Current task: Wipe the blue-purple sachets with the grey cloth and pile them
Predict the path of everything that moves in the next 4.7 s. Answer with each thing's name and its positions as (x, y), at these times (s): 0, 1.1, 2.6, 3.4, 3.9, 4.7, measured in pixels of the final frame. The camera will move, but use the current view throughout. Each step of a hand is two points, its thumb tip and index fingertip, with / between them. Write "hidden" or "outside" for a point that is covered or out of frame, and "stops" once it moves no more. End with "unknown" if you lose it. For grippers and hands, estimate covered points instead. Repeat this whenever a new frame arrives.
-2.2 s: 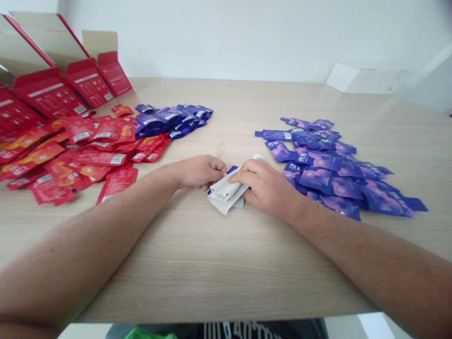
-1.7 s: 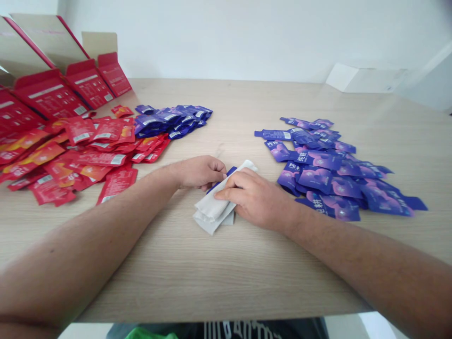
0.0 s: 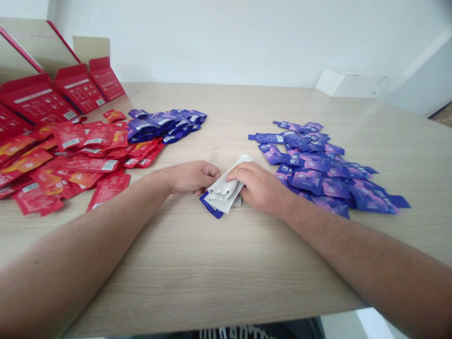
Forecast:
blue-purple sachet: (213, 203) (213, 187) (173, 112) (179, 146) stops
left hand: (222, 186)/(216, 191) (223, 184)/(217, 189) (168, 111)/(165, 113) (179, 135)/(174, 131) (250, 138)/(249, 140) (272, 136)/(265, 130)
right hand: (241, 185)/(228, 183) (237, 191)/(223, 189) (243, 186)/(230, 181) (241, 187)/(229, 182) (243, 188)/(233, 183) (244, 182)/(239, 181)

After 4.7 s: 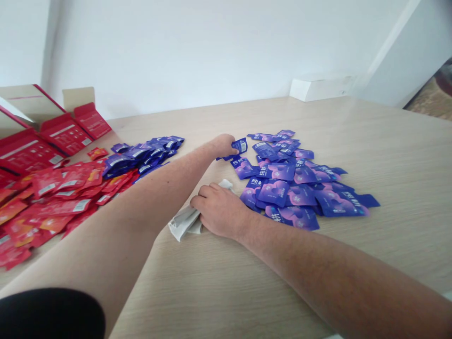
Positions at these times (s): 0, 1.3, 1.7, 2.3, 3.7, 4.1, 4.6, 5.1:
folded grey cloth: (187, 220) (189, 192) (183, 206) (177, 225) (175, 231) (177, 229) (174, 241) (185, 224)
blue-purple sachet: (238, 147) (186, 225) (185, 226) (183, 228) (187, 200) (186, 200) (175, 222) (178, 237)
left hand: (238, 154)/(233, 148) (181, 209)/(179, 214) unknown
right hand: (201, 209)/(197, 208) (201, 192)/(194, 187) (199, 203)/(185, 200) (190, 220)/(175, 223) (187, 226)/(171, 231) (188, 224)/(172, 228) (191, 224)/(175, 229) (200, 216)/(183, 218)

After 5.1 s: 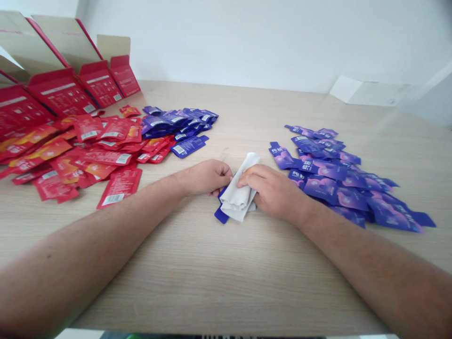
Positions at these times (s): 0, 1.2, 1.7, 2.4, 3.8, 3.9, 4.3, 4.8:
folded grey cloth: (239, 196) (229, 200) (222, 220) (227, 214) (235, 196) (230, 205) (222, 211) (220, 215)
blue-purple sachet: (223, 207) (237, 174) (229, 184) (228, 184) (224, 204) (230, 179) stops
right hand: (254, 191)/(238, 189) (242, 198)/(229, 196) (236, 207)/(225, 208) (246, 202)/(231, 203) (249, 190)/(237, 186) (246, 194)/(235, 191) (240, 203)/(229, 201) (235, 208)/(226, 206)

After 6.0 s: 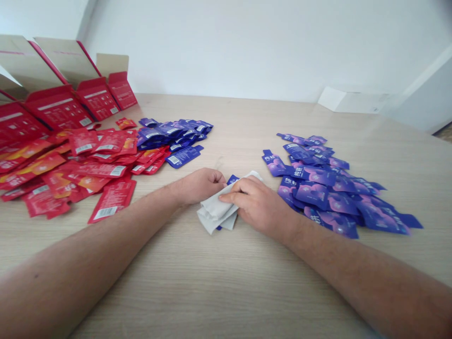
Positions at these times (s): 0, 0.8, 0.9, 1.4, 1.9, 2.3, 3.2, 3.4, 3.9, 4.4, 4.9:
folded grey cloth: (219, 209) (224, 207) (227, 203) (232, 197) (233, 194) (224, 215) (221, 206) (215, 223) (230, 198) (232, 190) (233, 192)
blue-purple sachet: (232, 181) (232, 183) (219, 216) (222, 216) (224, 213) (227, 188) (231, 179) (227, 187) (221, 211) (224, 211) (223, 203)
left hand: (228, 188)/(224, 194) (230, 189)/(225, 195) (229, 190)/(225, 195) (222, 197)/(224, 198) (225, 195)/(224, 196) (230, 188)/(225, 193) (229, 184)/(224, 190) (229, 185)/(224, 192) (230, 189)/(225, 194) (226, 195)/(224, 197) (230, 185)/(224, 190)
right hand: (232, 208)/(218, 204) (239, 200)/(225, 197) (242, 195)/(228, 192) (248, 189)/(232, 183) (248, 191)/(233, 184) (244, 204)/(229, 199) (234, 207)/(222, 204) (233, 211)/(220, 209) (243, 196)/(230, 192) (249, 188)/(236, 181) (249, 192)/(238, 186)

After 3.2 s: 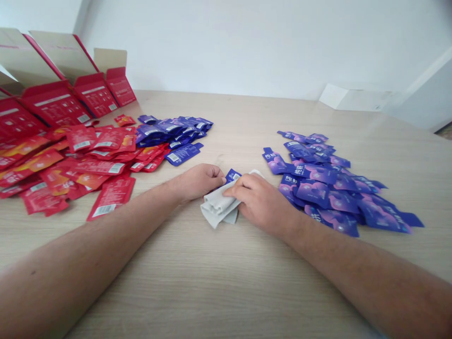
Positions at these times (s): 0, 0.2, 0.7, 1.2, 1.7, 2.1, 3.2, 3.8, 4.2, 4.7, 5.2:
folded grey cloth: (220, 204) (215, 222) (230, 195) (232, 188) (233, 190) (251, 161) (247, 165) (228, 201) (225, 205) (213, 228) (220, 215)
blue-purple sachet: (231, 177) (227, 185) (221, 209) (223, 209) (222, 201) (220, 184) (221, 205) (220, 214) (223, 198) (228, 187) (231, 183)
left hand: (229, 181)/(223, 188) (229, 182)/(224, 190) (230, 187)/(225, 192) (226, 193)/(224, 195) (229, 183)/(223, 187) (220, 177)/(216, 179) (222, 197)/(214, 200) (227, 194)/(223, 199) stops
right hand: (234, 205)/(221, 202) (232, 209)/(220, 207) (242, 194)/(230, 189) (249, 186)/(236, 179) (248, 190)/(238, 184) (263, 166)/(259, 162) (259, 171)/(255, 166) (238, 200)/(225, 198) (238, 203)/(223, 203) (231, 215)/(217, 215) (233, 210)/(220, 210)

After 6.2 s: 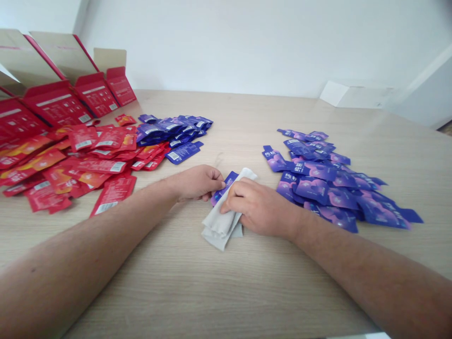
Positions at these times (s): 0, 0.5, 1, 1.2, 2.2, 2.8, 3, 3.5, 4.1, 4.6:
folded grey cloth: (223, 219) (227, 212) (228, 199) (231, 195) (226, 202) (217, 210) (211, 223) (217, 211) (217, 229) (226, 199)
blue-purple sachet: (225, 187) (224, 186) (218, 215) (218, 214) (213, 217) (230, 179) (226, 185) (230, 180) (224, 188) (218, 210)
right hand: (241, 206)/(225, 207) (240, 206)/(227, 206) (243, 194)/(230, 191) (242, 193)/(231, 191) (242, 195)/(231, 192) (234, 204)/(221, 204) (227, 214)/(215, 212) (231, 207)/(218, 205) (230, 216)/(218, 217) (238, 198)/(225, 195)

